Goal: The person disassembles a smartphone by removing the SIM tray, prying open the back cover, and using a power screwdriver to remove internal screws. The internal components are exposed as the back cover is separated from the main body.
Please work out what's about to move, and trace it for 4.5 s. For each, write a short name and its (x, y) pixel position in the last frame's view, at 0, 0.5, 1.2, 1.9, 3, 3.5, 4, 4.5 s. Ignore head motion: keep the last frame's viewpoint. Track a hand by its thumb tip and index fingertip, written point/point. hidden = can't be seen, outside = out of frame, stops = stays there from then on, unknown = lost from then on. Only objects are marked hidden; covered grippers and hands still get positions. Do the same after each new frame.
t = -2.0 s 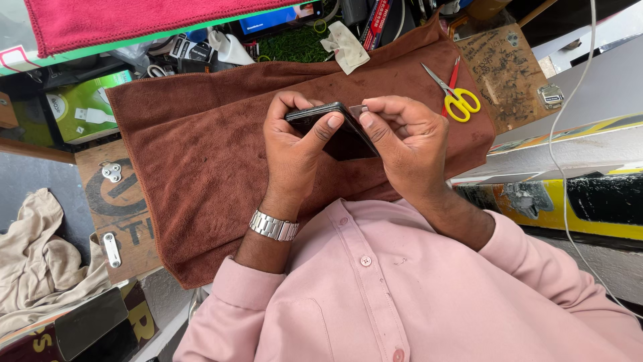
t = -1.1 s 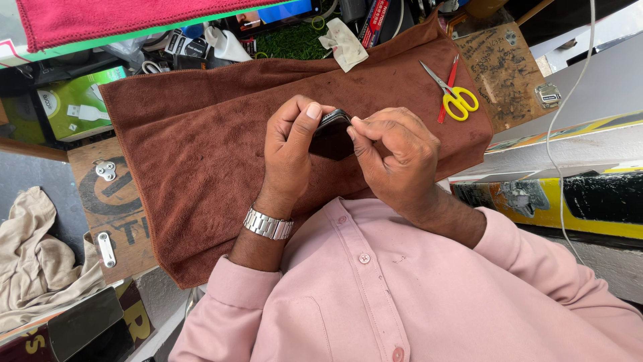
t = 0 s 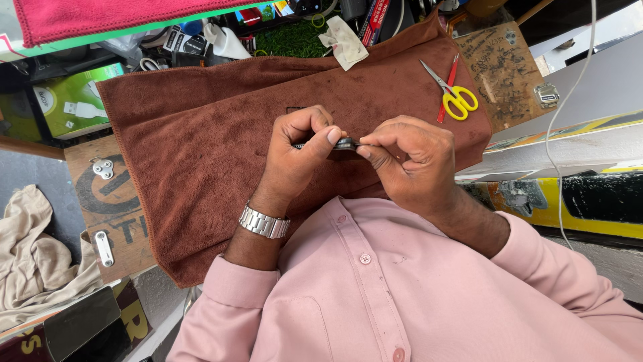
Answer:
black smartphone: (337, 147) (335, 139) (328, 124) (329, 126) (333, 131) (329, 153) (331, 130) (339, 125)
thin metal prying blade: (357, 144) (359, 135) (357, 128) hidden hidden hidden (347, 156) (371, 116)
left hand: (337, 131)/(324, 145) (335, 126)/(329, 136) (305, 102)/(305, 114) (311, 104)/(304, 121) (315, 110)/(306, 128) (324, 132)/(312, 139) (309, 105)/(312, 85) (356, 144)/(320, 61)
right hand: (358, 147)/(366, 142) (359, 143)/(364, 129) (359, 131)/(363, 126) (358, 130)/(362, 126) (356, 134)/(361, 133) (358, 164)/(365, 160) (356, 162)/(355, 156) (379, 124)/(377, 105)

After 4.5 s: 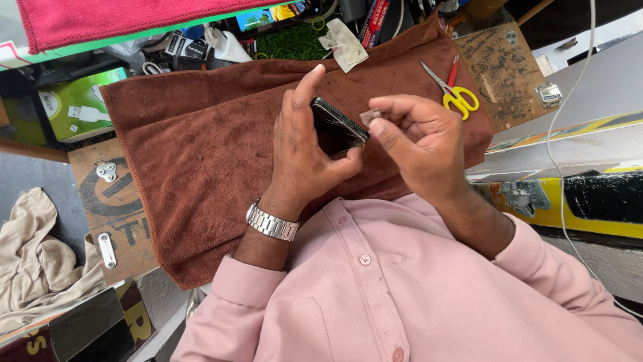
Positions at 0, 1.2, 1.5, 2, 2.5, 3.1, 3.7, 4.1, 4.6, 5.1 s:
black smartphone: (338, 127) (343, 121) (345, 119) (345, 121) (344, 120) (348, 126) (350, 131) (350, 127) (338, 112) (327, 148)
thin metal prying blade: (369, 118) hidden hidden hidden hidden (361, 119) (363, 123) (381, 115) (403, 104) (374, 125)
left hand: (354, 146)/(318, 64) (369, 146)/(343, 77) (368, 145)/(347, 85) (363, 147)/(346, 87) (363, 146)/(344, 89) (364, 152)/(349, 91) (363, 158)/(349, 94) (366, 148)/(348, 84) (340, 142)/(330, 101) (317, 167)/(313, 152)
right hand: (377, 125)/(375, 107) (360, 125)/(364, 127) (360, 122)/(364, 126) (364, 127)/(365, 115) (360, 123)/(365, 118) (366, 116)/(374, 115) (367, 114)/(372, 118) (365, 122)/(374, 122) (411, 103)/(413, 100) (380, 132)/(376, 117)

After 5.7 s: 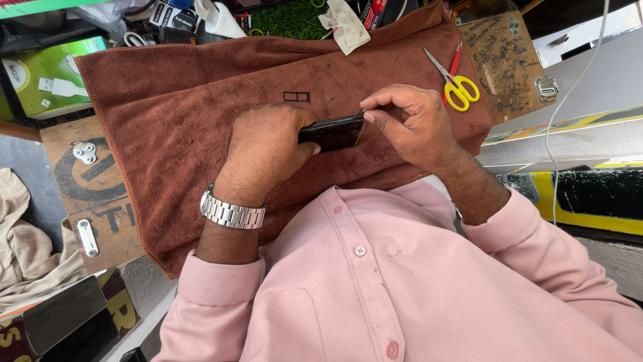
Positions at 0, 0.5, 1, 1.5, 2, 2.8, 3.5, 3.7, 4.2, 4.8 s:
thin metal prying blade: (362, 114) (361, 118) (360, 123) (359, 128) (354, 118) (360, 116) hidden hidden hidden (336, 109)
left hand: (315, 152)/(311, 135) (314, 153)/(312, 130) (312, 153)/(313, 132) (313, 153)/(315, 133) (311, 151)/(315, 126) (290, 158)/(289, 129) (310, 135)/(305, 113) (309, 135)/(306, 110) (306, 135)/(303, 110) (308, 138)/(304, 122)
right hand: (367, 116)/(365, 107) (368, 123)/(362, 123) (368, 124)/(359, 122) (366, 136)/(364, 126) (362, 118)/(364, 114) (365, 119)/(366, 113) (345, 112)/(350, 110) (345, 114)/(346, 110) (348, 116)/(345, 113) (343, 110)/(343, 106)

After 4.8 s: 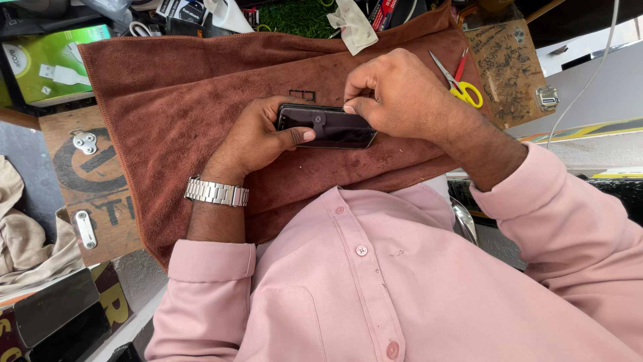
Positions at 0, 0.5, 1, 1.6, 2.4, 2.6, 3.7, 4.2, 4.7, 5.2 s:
black smartphone: (327, 126) (332, 126) (333, 123) (367, 134) (346, 104) (345, 106) (339, 100) (354, 121) (362, 129) (361, 127)
thin metal prying blade: (345, 108) (364, 105) (388, 104) hidden hidden hidden hidden hidden hidden hidden
left hand: (315, 136)/(311, 120) (316, 133)/(316, 114) (316, 128)/(312, 105) (370, 173)/(385, 94) (373, 137)/(342, 65) (372, 132)/(339, 63) (368, 124)/(326, 62) (370, 154)/(361, 78) (377, 160)/(366, 76) (373, 158)/(363, 82)
right hand: (351, 109)/(351, 105) (373, 110)/(367, 102) (402, 119)/(380, 84) (385, 121)/(366, 107) (382, 131)/(374, 49) (374, 128)/(364, 34) (370, 120)/(365, 48) (382, 78)/(363, 30) (368, 92)/(331, 52) (361, 91)/(332, 62)

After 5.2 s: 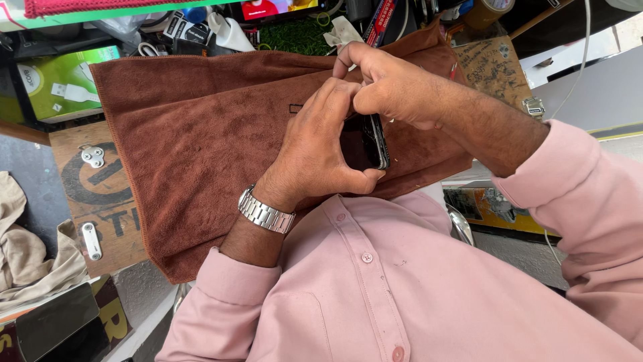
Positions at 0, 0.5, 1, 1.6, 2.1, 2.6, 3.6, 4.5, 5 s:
black smartphone: (364, 141) (317, 101) (286, 112) (324, 131) (322, 129) (323, 128) (322, 128) (327, 129) (347, 131)
thin metal prying blade: hidden hidden (387, 122) (374, 120) (367, 127) hidden hidden (364, 126) (349, 99)
left hand: (376, 170)/(366, 98) (328, 107)/(283, 58) (245, 81)/(232, 83) (283, 106)/(292, 106) (284, 101)/(292, 106) (288, 99)/(293, 108) (283, 104)/(291, 109) (342, 134)/(319, 104) (362, 146)/(353, 115)
right hand: (363, 107)/(336, 80) (372, 101)/(359, 81) (376, 131)/(381, 116) (384, 122)/(378, 113) (372, 130)/(370, 123) (370, 130)/(371, 127) (368, 124)/(369, 119) (373, 133)/(358, 118) (371, 137)/(335, 90)

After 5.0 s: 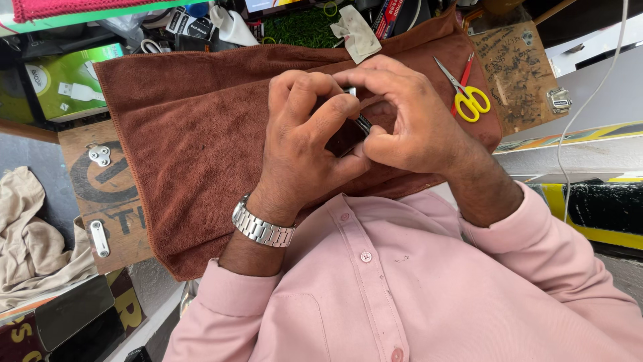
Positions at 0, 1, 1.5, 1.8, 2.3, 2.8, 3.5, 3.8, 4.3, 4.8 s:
black smartphone: (349, 126) (359, 117) (324, 91) (327, 88) (332, 95) (333, 88) (350, 126) (335, 120) (331, 113) (347, 148)
thin metal prying blade: (351, 93) hidden hidden (354, 112) (361, 111) (368, 110) (377, 122) (374, 125) (346, 114) (394, 112)
left hand: (364, 141)/(354, 110) (367, 140)/(327, 74) (343, 118)/(311, 72) (352, 126)/(304, 69) (361, 137)/(310, 68) (343, 124)/(315, 74) (362, 133)/(339, 94) (332, 115)/(302, 83) (305, 91)/(296, 77) (332, 185)/(327, 128)
right hand: (373, 132)/(336, 83) (384, 100)/(370, 109) (351, 155)/(345, 110) (366, 147)/(346, 93) (365, 152)/(343, 91) (372, 123)/(364, 87) (381, 130)/(385, 105) (378, 130)/(379, 118) (354, 121)/(352, 109) (403, 111)/(404, 109)

